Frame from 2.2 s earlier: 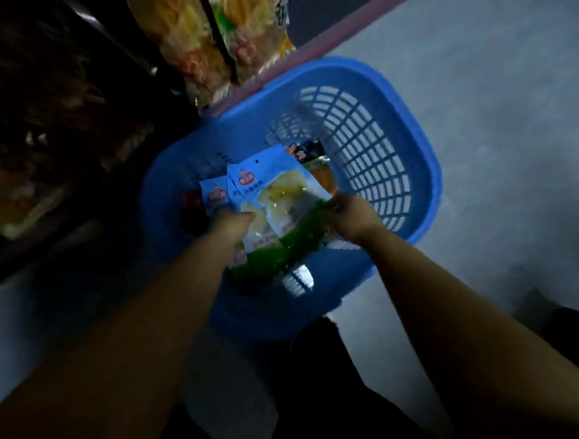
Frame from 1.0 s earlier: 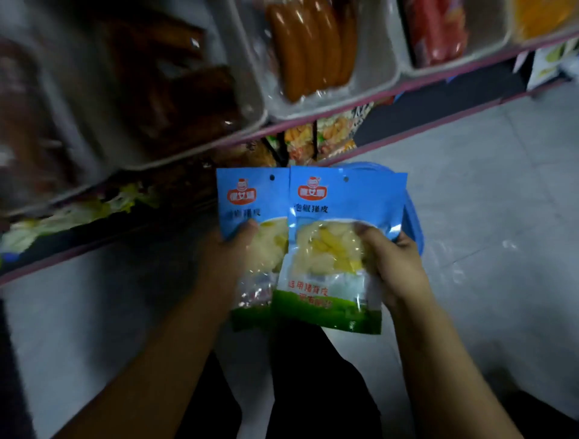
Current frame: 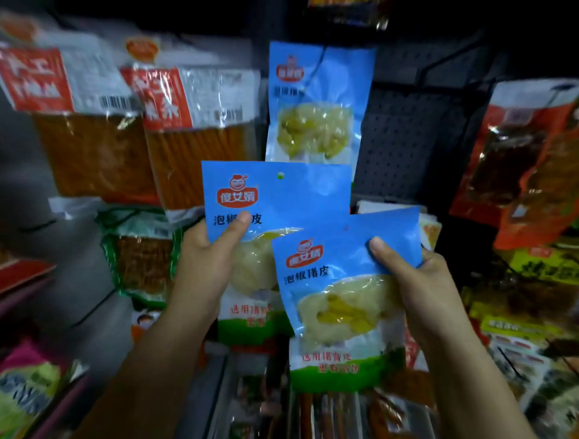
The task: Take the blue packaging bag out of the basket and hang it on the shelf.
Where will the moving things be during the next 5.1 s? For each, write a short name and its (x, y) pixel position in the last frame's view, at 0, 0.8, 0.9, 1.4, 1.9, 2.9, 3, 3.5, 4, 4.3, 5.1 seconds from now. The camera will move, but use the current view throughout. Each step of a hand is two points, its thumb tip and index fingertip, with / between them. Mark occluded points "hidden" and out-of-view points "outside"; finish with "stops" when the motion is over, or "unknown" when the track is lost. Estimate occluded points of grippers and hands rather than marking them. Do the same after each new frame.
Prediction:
blue pickled pork skin bag: (267, 249) (300, 111) (299, 102) (291, 119) (292, 121) (341, 24) (341, 24) hidden hidden hidden hidden
blue pickled pork skin bag: (348, 300) (350, 167) (348, 162) (341, 167) (337, 157) (318, 161) (317, 155) (309, 142) (309, 142) (309, 140) (313, 126)
left hand: (246, 212)/(255, 208) (285, 56)/(299, 68) (285, 42)/(303, 53) (285, 64)/(297, 76) (281, 74)/(287, 79) (293, 75)/(303, 81) (291, 63)/(299, 72) (287, 39)/(295, 53) (290, 69)/(292, 71) (290, 74)/(288, 74) (276, 186)/(268, 177)
right hand: (373, 246)/(361, 242) (381, 81)/(377, 83) (380, 76)/(375, 77) (369, 89)/(365, 98) (362, 88)/(362, 95) (366, 78)/(360, 96) (369, 56)/(356, 77) (358, 40)/(348, 63) (357, 57)/(361, 89) (350, 69)/(361, 94) (341, 195)/(351, 194)

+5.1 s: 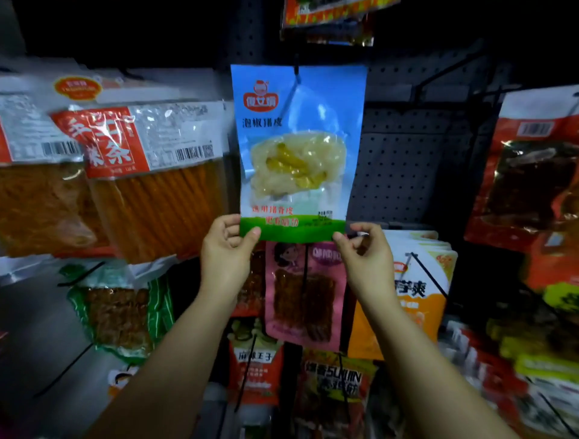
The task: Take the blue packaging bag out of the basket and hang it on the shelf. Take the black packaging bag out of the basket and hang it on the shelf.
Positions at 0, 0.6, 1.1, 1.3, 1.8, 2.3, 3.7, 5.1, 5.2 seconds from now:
blue pickled pork skin bag: (297, 156) hidden hidden hidden hidden hidden (313, 192) hidden hidden
blue pickled pork skin bag: hidden outside outside outside outside outside (276, 409) (260, 152) (258, 157)
black and red spicy strip bag: hidden hidden outside outside outside outside outside (331, 196) (332, 201)
left hand: (258, 226)/(248, 216) outside outside outside outside outside (248, 363)/(250, 361) (244, 62)/(259, 78) (246, 70)/(259, 86)
right hand: (335, 232)/(347, 230) outside outside outside outside outside (452, 395)/(449, 409) (345, 86)/(355, 123) (342, 91)/(349, 133)

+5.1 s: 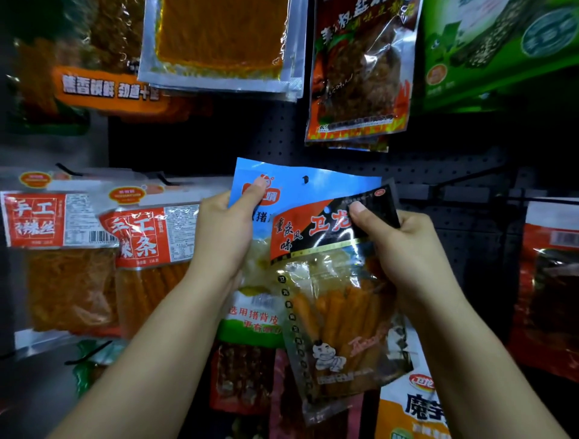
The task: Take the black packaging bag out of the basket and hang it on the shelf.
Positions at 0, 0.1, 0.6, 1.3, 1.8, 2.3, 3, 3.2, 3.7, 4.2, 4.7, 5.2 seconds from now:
blue pickled pork skin bag: (270, 255) (269, 258) (283, 261) (309, 258) (297, 266) stops
black and red spicy strip bag: (342, 299) (343, 303) (341, 294) (347, 361) (445, 357) (502, 287) (509, 260) (510, 255) (480, 256) (432, 252) (425, 246) (427, 240)
left hand: (264, 180)/(275, 193) (265, 184)/(275, 197) (281, 191)/(279, 208) (275, 263)/(266, 256) (413, 247)/(388, 235) (509, 168)/(513, 167) (530, 121)/(529, 127) (538, 116)/(532, 124) (457, 188)/(458, 190) (419, 201)/(417, 209) (406, 239)/(399, 247) (398, 285)/(382, 272)
right hand: (352, 203)/(363, 236) (350, 206)/(358, 242) (351, 210)/(371, 244) (351, 281)/(360, 303) (488, 268)/(490, 267) outside outside outside (532, 213)/(548, 196) (469, 212)/(464, 224) (457, 250)/(452, 261) (458, 292)/(457, 292)

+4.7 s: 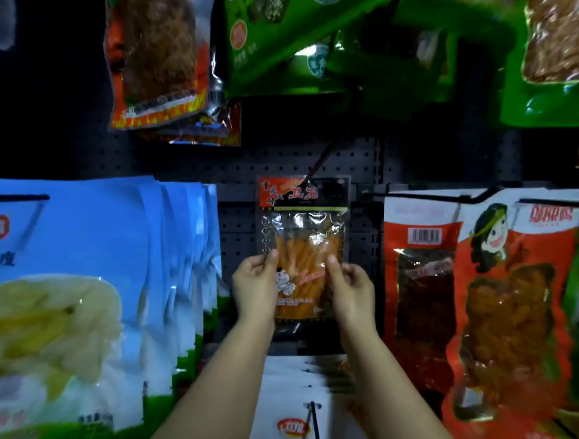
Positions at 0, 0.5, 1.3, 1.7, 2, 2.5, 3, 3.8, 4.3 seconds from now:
black and red spicy strip bag: (301, 253) (303, 247) hidden hidden hidden hidden hidden hidden (204, 360)
left hand: (276, 249)/(273, 258) (270, 305)/(256, 291) outside unknown
right hand: (329, 256)/(328, 269) (333, 304)/(337, 303) unknown

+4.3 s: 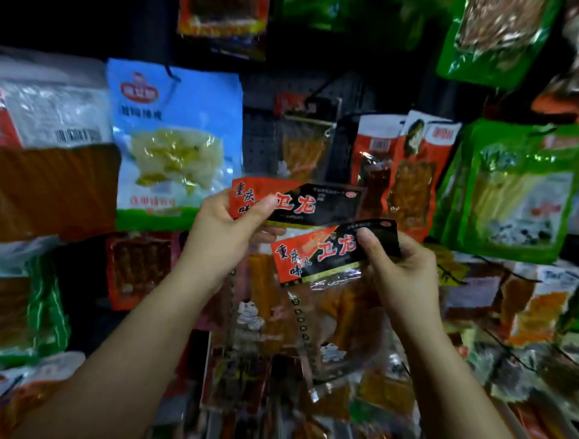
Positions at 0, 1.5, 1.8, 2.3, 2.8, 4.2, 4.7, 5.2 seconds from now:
black and red spicy strip bag: (280, 262) (315, 139) (321, 144) (310, 137) (308, 134) hidden hidden hidden
black and red spicy strip bag: (339, 306) (361, 178) (353, 180) (328, 197) (330, 192) (329, 165) (313, 155) (302, 158)
left hand: (274, 198)/(276, 201) (332, 39)/(308, 78) (313, 81)/(316, 86) (295, 98)/(295, 103) (290, 102)/(270, 94) (321, 70)/(319, 89) (295, 122)/(291, 126) (286, 127)/(277, 132)
right hand: (359, 231)/(354, 240) (396, 86)/(386, 83) (378, 102)/(381, 83) (341, 133)/(350, 113) (345, 134)/(345, 135) (378, 67)/(374, 89) (344, 119)/(334, 138) (329, 138)/(328, 149)

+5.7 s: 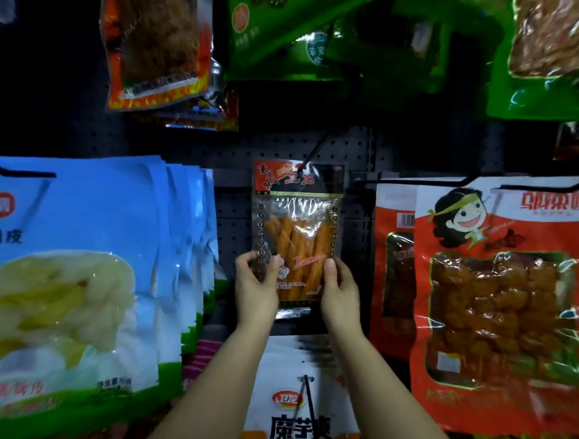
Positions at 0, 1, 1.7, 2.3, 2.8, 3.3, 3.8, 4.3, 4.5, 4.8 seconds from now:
black and red spicy strip bag: hidden hidden outside outside outside outside hidden outside (238, 373) (290, 277)
black and red spicy strip bag: hidden hidden outside outside outside outside outside outside outside (400, 373)
left hand: (277, 254)/(261, 251) outside outside outside outside outside outside (174, 386)/(171, 401) (219, 264)/(223, 273) (277, 149)/(305, 175)
right hand: (329, 257)/(330, 252) outside unknown

